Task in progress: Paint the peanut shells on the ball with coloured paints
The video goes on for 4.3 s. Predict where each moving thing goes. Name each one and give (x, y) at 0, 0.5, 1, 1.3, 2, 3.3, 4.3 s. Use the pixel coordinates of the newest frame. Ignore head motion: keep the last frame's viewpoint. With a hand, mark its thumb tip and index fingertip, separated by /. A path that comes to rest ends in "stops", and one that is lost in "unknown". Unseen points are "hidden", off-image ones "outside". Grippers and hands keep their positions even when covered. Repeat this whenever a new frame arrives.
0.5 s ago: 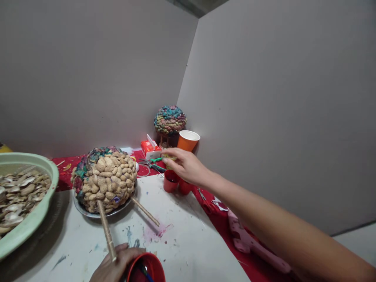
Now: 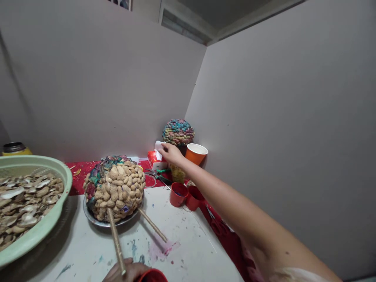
white tissue sheet: (159, 149) (196, 185) (192, 274) (175, 261) (177, 271) (177, 246) (173, 266)
right hand: (156, 151)/(157, 146) (204, 183)/(200, 181) outside outside/(162, 263) outside/(161, 258) (171, 242)/(171, 240) (167, 257)/(168, 251)

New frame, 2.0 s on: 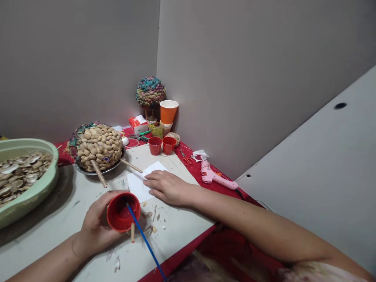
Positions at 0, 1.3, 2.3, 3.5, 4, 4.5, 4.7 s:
peanut shell ball with stick legs: (96, 146) (96, 146) (96, 146) (93, 152) (89, 159) (97, 160) (97, 160)
shallow metal dish: (99, 171) (99, 171) (99, 171) (100, 174) (95, 183) (102, 188) (102, 188)
red plastic paint cup: (123, 211) (119, 200) (125, 201) hidden hidden hidden (139, 212)
blue paintbrush: (146, 240) (138, 214) (145, 220) hidden hidden hidden (149, 219)
short wooden stirring stick: (133, 230) (127, 210) (134, 214) hidden hidden hidden (148, 228)
white tissue sheet: (145, 181) (144, 169) (137, 176) (127, 174) stops
left hand: (131, 218)/(123, 195) (124, 207)/(117, 191) (127, 209)/(125, 189) unknown
right hand: (149, 192)/(142, 185) (149, 175)/(150, 175) (146, 182)/(147, 180) (120, 157)/(120, 159) (112, 177)/(115, 177) (134, 177)/(138, 179) (160, 200)/(148, 189)

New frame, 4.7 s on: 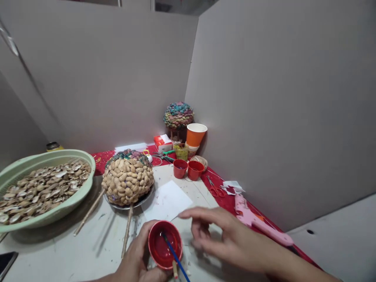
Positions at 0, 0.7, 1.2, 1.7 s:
blue paintbrush: (176, 257) (192, 240) (190, 226) (185, 227)
short wooden stirring stick: (175, 268) (177, 242) (171, 236) (167, 222)
left hand: (172, 267)/(167, 229) (172, 264)/(165, 227) (170, 258)/(163, 222) (169, 256)/(162, 221)
right hand: (191, 238)/(177, 221) (183, 247)/(171, 247) (181, 229)/(175, 242) (178, 229)/(175, 241)

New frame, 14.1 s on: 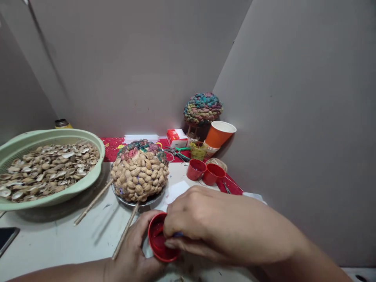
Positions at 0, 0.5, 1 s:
blue paintbrush: (178, 234) (184, 244) (188, 205)
short wooden stirring stick: (159, 230) (164, 227) (167, 218)
left hand: (174, 252)/(169, 222) (168, 256)/(165, 221) (170, 261)/(166, 221)
right hand: (172, 242)/(174, 251) (171, 254)/(169, 265) (184, 200)/(186, 207)

